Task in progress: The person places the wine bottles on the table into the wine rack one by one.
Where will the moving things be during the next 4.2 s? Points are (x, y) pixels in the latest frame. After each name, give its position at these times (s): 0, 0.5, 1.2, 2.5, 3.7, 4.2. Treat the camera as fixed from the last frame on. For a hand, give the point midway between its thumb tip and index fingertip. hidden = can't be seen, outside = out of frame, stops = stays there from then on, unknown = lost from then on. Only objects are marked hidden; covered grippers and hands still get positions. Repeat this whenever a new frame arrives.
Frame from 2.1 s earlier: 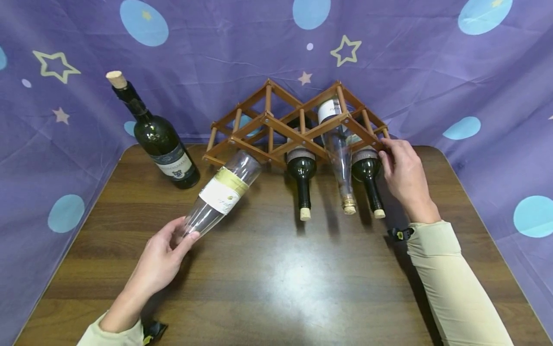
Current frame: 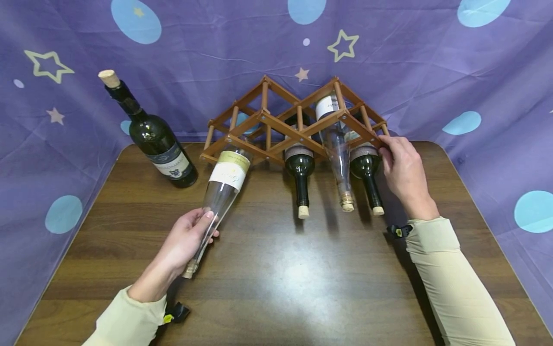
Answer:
clear wine bottle with white and yellow label: (226, 180) (231, 173) (235, 164) (237, 152) stops
left hand: (206, 211) (215, 205) (223, 193) (228, 175) (226, 173) (217, 170)

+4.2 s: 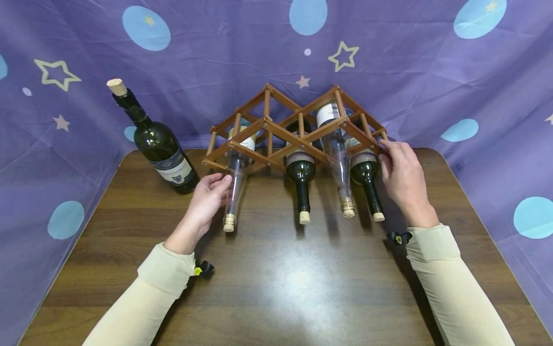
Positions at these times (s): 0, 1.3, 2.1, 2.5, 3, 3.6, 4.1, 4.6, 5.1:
dark green wine bottle with blue and white label: (160, 148) (160, 148) (160, 148) (160, 148) (160, 148) (153, 148) (148, 144) (151, 140) (163, 140)
left hand: (219, 175) (187, 167) (152, 157) (158, 152) (160, 152) (153, 152) (152, 149) (160, 143) (176, 141)
right hand: (375, 147) (370, 176) (367, 198) (369, 203) (368, 204) (368, 200) (367, 192) (364, 185) (355, 175)

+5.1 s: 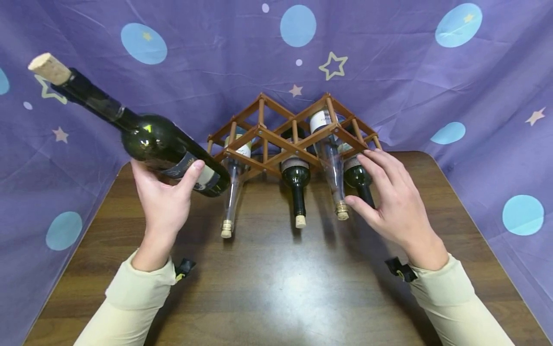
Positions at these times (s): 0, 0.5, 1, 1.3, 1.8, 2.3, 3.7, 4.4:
dark green wine bottle with blue and white label: (161, 148) (182, 148) (209, 153) (223, 158) (244, 165) (256, 168) (284, 164) (302, 170)
left hand: (174, 148) (197, 151) (224, 157) (238, 161) (258, 168) (267, 171) (226, 165) (194, 162)
right hand: (346, 177) (333, 174) (312, 178) (301, 180) (290, 183) (292, 180) (319, 171) (336, 174)

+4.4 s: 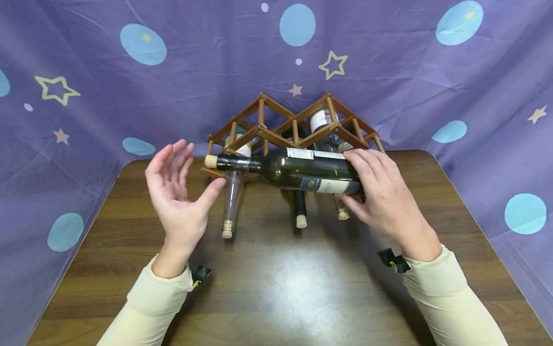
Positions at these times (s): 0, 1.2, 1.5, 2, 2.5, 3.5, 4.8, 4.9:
dark green wine bottle with blue and white label: (302, 170) (295, 185) (293, 186) (286, 191) (279, 194) (259, 193) (250, 195) (250, 194)
left hand: (194, 163) (250, 185) (249, 188) (238, 197) (230, 212) (226, 241) (233, 246) (235, 243)
right hand: (337, 173) (331, 183) (330, 184) (325, 183) (334, 174) (366, 149) stops

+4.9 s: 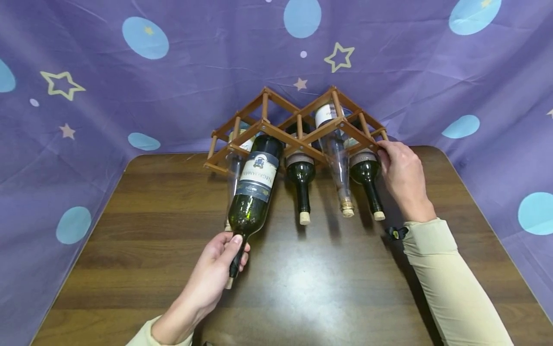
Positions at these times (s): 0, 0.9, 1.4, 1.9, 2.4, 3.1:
dark green wine bottle with blue and white label: (253, 190) (262, 170) (265, 161) (266, 153) (267, 148) (267, 143)
left hand: (238, 240) (253, 214) (258, 201) (260, 189) (263, 180) (263, 170)

